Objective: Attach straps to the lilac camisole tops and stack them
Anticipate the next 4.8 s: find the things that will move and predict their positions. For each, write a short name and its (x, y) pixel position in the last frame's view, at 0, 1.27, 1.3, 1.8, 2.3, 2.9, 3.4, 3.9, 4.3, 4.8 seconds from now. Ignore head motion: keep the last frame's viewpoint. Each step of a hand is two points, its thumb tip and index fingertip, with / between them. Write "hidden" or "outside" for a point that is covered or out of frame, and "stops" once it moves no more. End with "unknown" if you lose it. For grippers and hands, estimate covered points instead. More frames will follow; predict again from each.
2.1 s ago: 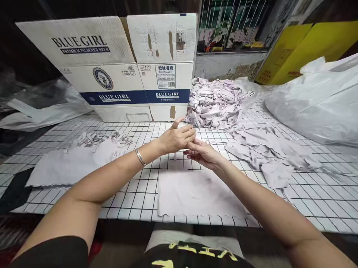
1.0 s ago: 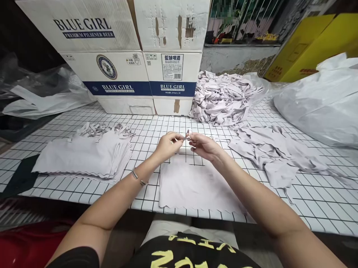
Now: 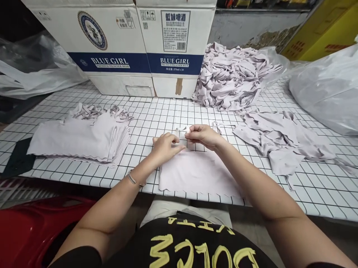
lilac camisole top: (195, 173) (193, 174) (193, 174) (193, 174) (194, 174) (197, 173) (205, 171) (194, 174) (195, 172) (204, 172)
left hand: (183, 147)/(179, 146) (181, 159)/(181, 160) (181, 159)/(181, 160) (181, 159)/(181, 161) (181, 159)/(180, 162) (187, 195)/(191, 173) (197, 201)/(203, 176) (225, 140)/(217, 138) (226, 119)/(230, 119) (241, 110)/(247, 108)
right hand: (184, 137)/(192, 134) (183, 156)/(189, 148) (182, 156)/(189, 148) (182, 156)/(189, 148) (183, 158)/(188, 150) (181, 137)/(180, 138) (205, 119)/(211, 123) (206, 173)/(203, 163) (208, 174)/(203, 162) (240, 145)/(234, 141)

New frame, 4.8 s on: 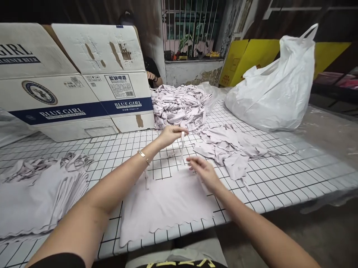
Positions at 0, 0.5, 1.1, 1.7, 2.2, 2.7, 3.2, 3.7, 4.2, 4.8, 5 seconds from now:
left hand: (185, 134)/(188, 132) (181, 150)/(189, 149) (177, 189)/(173, 188) (179, 188)/(177, 190) (178, 186)/(176, 190) (178, 186)/(176, 191) (178, 186)/(176, 191) (178, 185)/(175, 191) (178, 186)/(174, 192) stops
right hand: (190, 164)/(187, 161) (183, 161)/(187, 161) (181, 165)/(187, 165) (175, 183)/(181, 182) (175, 184)/(183, 184) (175, 184)/(182, 184) (175, 183)/(182, 184) (175, 183)/(179, 185) (178, 185)/(183, 186) (174, 184)/(181, 183) (174, 184)/(181, 184)

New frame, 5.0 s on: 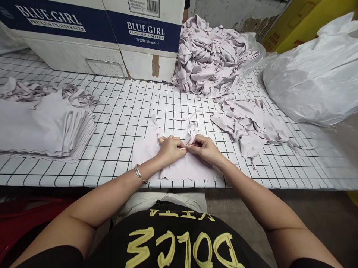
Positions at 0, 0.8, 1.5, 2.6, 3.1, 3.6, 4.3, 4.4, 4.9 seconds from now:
lilac camisole top: (177, 165) (178, 165) (178, 165) (174, 161) (169, 130) (44, 88) (16, 124) stops
lilac camisole top: (250, 144) (250, 144) (250, 144) (250, 144) hidden hidden hidden hidden (233, 127)
left hand: (186, 149)/(185, 153) (187, 149)/(186, 152) (187, 150)/(186, 152) (142, 159)/(134, 159) (74, 123)/(69, 118) outside outside outside (224, 125)/(227, 123)
right hand: (187, 147)/(193, 148) (190, 146)/(194, 148) (190, 148)/(193, 150) (205, 143)/(218, 146) (202, 126)/(206, 123) (39, 75)/(34, 67) (68, 142)/(70, 128) (103, 140)/(103, 129) (227, 137)/(231, 131)

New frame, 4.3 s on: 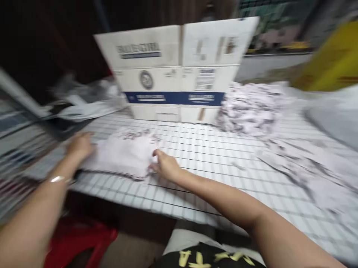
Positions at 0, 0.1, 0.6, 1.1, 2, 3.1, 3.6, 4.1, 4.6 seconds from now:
lilac camisole top: hidden hidden (301, 169) (254, 173) (253, 151) (241, 131) (248, 143) (249, 198) (256, 183)
left hand: (112, 142)/(110, 138) (132, 136)/(131, 131) (284, 166)/(287, 164) (218, 175)/(217, 179) (224, 124)/(224, 128) (225, 94)/(236, 90) (200, 126)/(203, 127) (221, 178)/(215, 174) (239, 161)/(230, 161)
right hand: (153, 169)/(156, 159) (175, 170)/(175, 162) (290, 180)/(293, 173) (315, 186)/(315, 186) (266, 152)/(277, 145) (240, 139)/(235, 139) (275, 146)/(289, 147) (263, 189)/(265, 186) (227, 191)/(231, 182)

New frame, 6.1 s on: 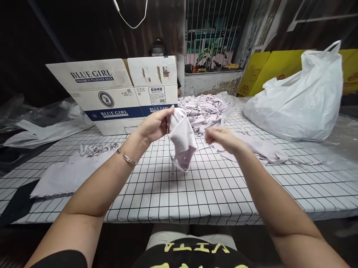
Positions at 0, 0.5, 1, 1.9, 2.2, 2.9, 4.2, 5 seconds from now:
lilac camisole top: (182, 139) (176, 135) (166, 136) (173, 146) (177, 114) (188, 176) (183, 184) (183, 182)
left hand: (175, 108)/(177, 114) (170, 107)/(176, 111) (153, 105)/(154, 107) (150, 106)/(151, 112) unknown
right hand: (203, 135)/(206, 140) (186, 135)/(181, 132) (215, 177)/(208, 176) (207, 151)/(206, 151) (208, 114)/(211, 114) (225, 191)/(217, 187) (209, 186)/(204, 184) (160, 198)/(153, 180)

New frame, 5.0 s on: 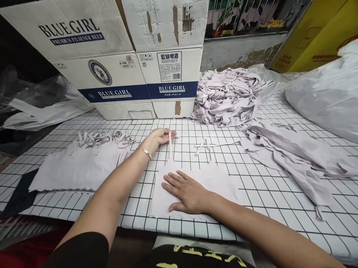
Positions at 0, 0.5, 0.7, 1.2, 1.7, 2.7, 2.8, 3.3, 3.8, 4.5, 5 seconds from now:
lilac camisole top: (199, 190) (196, 191) (192, 194) (190, 195) (187, 194) (186, 196) (186, 196) (189, 194) (189, 197) stops
left hand: (171, 131)/(170, 128) (172, 119)/(171, 117) (171, 132)/(175, 130) (174, 138)/(185, 129) (178, 146)/(177, 148) (175, 154)/(174, 155) (174, 155)/(173, 155) (177, 175)/(172, 171) (180, 183)/(178, 181) (179, 182)/(176, 183) (177, 182)/(175, 181)
right hand: (170, 213)/(162, 184) (172, 205)/(163, 183) (179, 156)/(176, 150) (175, 147)/(178, 145) (177, 143)/(180, 142) (175, 148)/(177, 148) (175, 148)/(177, 148) (177, 159)/(177, 153) (178, 171)/(181, 166) (176, 179)/(180, 173) (179, 180)/(179, 176)

